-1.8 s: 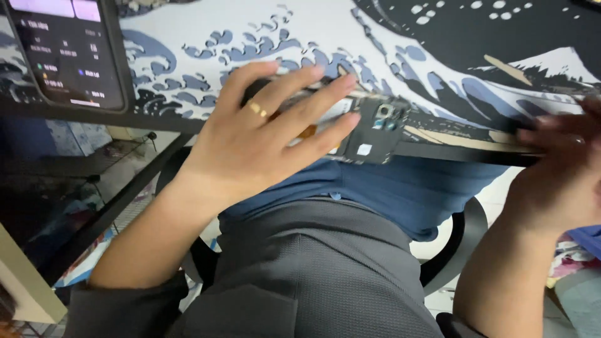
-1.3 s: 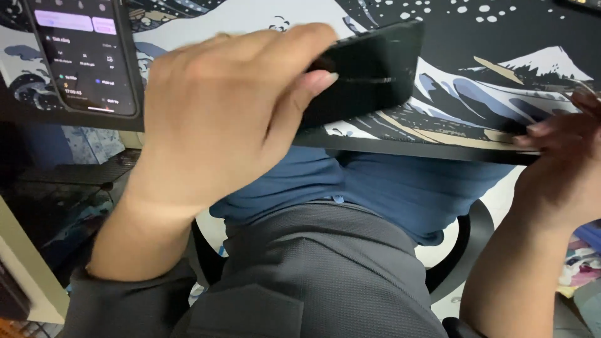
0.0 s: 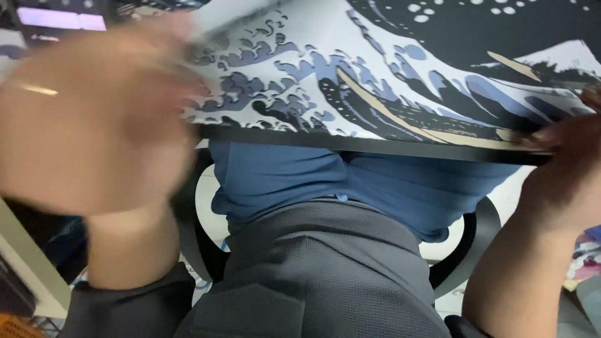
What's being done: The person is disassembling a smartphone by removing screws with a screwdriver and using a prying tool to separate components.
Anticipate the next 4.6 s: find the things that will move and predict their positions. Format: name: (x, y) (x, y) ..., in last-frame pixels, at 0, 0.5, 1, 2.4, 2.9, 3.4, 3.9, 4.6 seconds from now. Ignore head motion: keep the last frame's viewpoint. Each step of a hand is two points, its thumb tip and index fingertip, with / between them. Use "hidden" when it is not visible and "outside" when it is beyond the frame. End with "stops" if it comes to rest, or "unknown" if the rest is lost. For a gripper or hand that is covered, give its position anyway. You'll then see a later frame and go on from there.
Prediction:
opened smartphone with exposed battery: (221, 36) (321, 82) (324, 84) (328, 85) (326, 93) stops
curved metal tweezers: hidden (532, 187) (470, 217) (497, 206) (485, 198) (477, 191) (483, 192) (486, 191)
left hand: (141, 74)/(173, 65) (361, 130)/(346, 99) (370, 119)/(343, 85) (361, 119)/(344, 91) (363, 121)/(344, 97) (364, 124)/(346, 95) (363, 127)/(349, 95) (360, 130)/(354, 92)
right hand: outside/(547, 139) (492, 156)/(513, 145) (429, 169)/(441, 159) (470, 197)/(479, 171) (477, 198)/(470, 175) (458, 181)/(456, 163) (459, 172)/(459, 164) (447, 166)/(453, 164)

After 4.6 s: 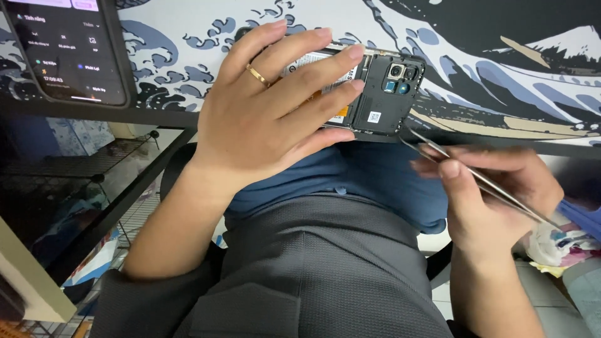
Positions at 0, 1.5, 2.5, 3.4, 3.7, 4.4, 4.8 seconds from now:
curved metal tweezers: (484, 182) (477, 186) (454, 200) (474, 179) (489, 174) (478, 174) (459, 186)
left hand: (359, 123)/(355, 84) (362, 122)/(355, 84) (361, 126)/(355, 81) (360, 120)/(353, 83) (389, 126)/(367, 64) (398, 124)/(345, 92) (398, 125)/(343, 98)
right hand: (446, 158)/(450, 156) (451, 166)/(457, 162) (442, 191)/(430, 178) (444, 157)/(459, 156) (465, 147)/(474, 146) (450, 152)/(458, 152) (430, 169)/(442, 168)

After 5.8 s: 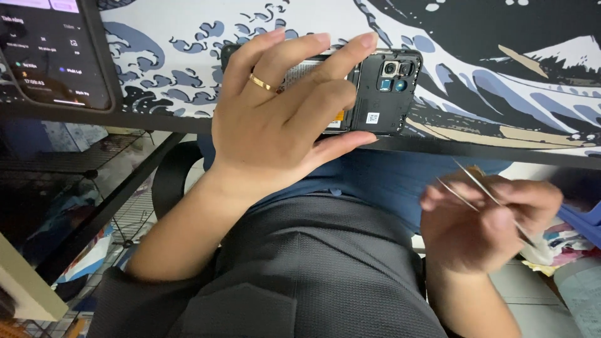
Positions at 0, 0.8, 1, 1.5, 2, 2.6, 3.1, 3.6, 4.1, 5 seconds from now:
opened smartphone with exposed battery: (319, 90) (312, 105) (312, 105) (312, 105) (312, 105) (312, 105) (312, 105) (312, 105) (305, 98) (291, 108)
curved metal tweezers: (496, 208) (520, 234) (514, 229) (492, 284) (430, 301) (443, 293) (447, 276) (486, 221) (479, 215) (480, 180)
left hand: (390, 119)/(337, 101) (427, 307)/(436, 279) (397, 301)/(407, 269) (395, 263)/(408, 207) (399, 256)/(411, 245) (401, 246)/(409, 236) (371, 249)/(374, 225) (376, 239)/(377, 217) (335, 120)/(319, 82) (335, 132)/(309, 94)
right hand: (495, 212)/(499, 197) (556, 259)/(534, 239) (538, 252)/(533, 233) (458, 262)/(481, 257) (411, 288)/(422, 269) (433, 276)/(438, 254) (440, 276)/(429, 241) (463, 222)/(460, 205) (429, 176)/(467, 176) (438, 149)/(448, 146)

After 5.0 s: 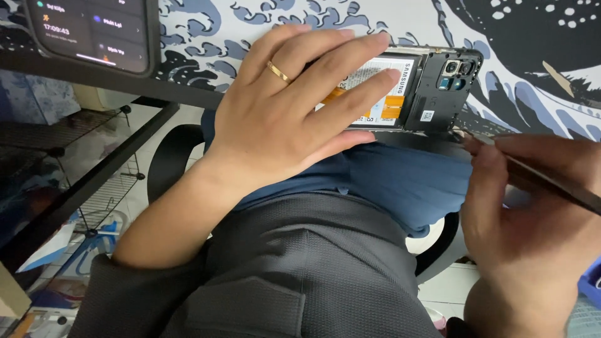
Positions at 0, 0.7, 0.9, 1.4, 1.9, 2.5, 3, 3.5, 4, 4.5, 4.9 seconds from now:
opened smartphone with exposed battery: (374, 86) (371, 98) (368, 99) (371, 99) (379, 99) (383, 105) (385, 106) (389, 106) (386, 107) (384, 108) (376, 110)
curved metal tweezers: (537, 177) (468, 215) (458, 212) (459, 206) (455, 197) (463, 199) (468, 205) (474, 197) (485, 221) (590, 215) (597, 232)
left hand: (381, 121)/(389, 75) (377, 121)/(359, 112) (370, 124)/(362, 97) (353, 116)/(342, 142) (354, 116)/(336, 144) (365, 146)/(336, 130) (363, 151)/(325, 135) (367, 154)/(336, 117) (362, 156)/(341, 113) (353, 146)/(321, 136) (348, 146)/(313, 141)
right hand: (495, 146)/(506, 143) (460, 169)/(469, 170) (456, 166)/(467, 172) (462, 159)/(462, 164) (459, 162)/(460, 166) (469, 161)/(471, 170) (473, 169)/(468, 175) (486, 146)/(465, 163) (488, 159)/(477, 175) (505, 216)/(550, 196) outside

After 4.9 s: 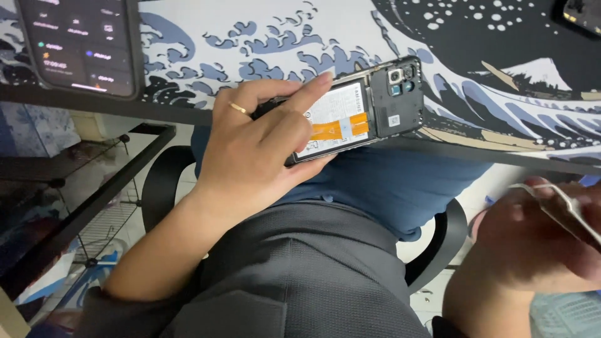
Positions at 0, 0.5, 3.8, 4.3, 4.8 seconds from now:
opened smartphone with exposed battery: (340, 113) (342, 108) (336, 89) (336, 87) (327, 111)
left hand: (327, 150)/(290, 145) (330, 146)/(298, 137) (343, 122)/(355, 84) (339, 117)/(354, 69) (304, 156)/(305, 92)
right hand: (594, 257)/(586, 213) (599, 270)/(573, 205) unknown

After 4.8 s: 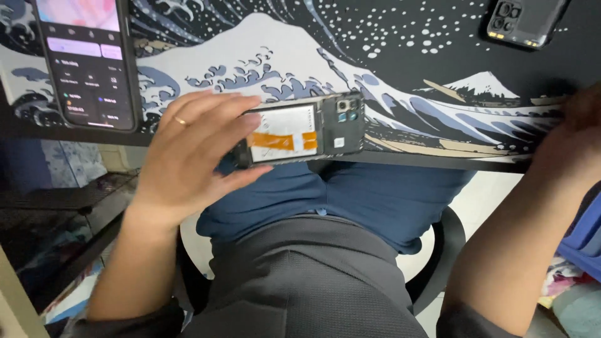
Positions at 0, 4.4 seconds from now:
opened smartphone with exposed battery: (286, 130) (327, 126)
left hand: (273, 169)/(261, 114) (313, 145)/(311, 114)
right hand: outside/(595, 122) (527, 152)/(506, 145)

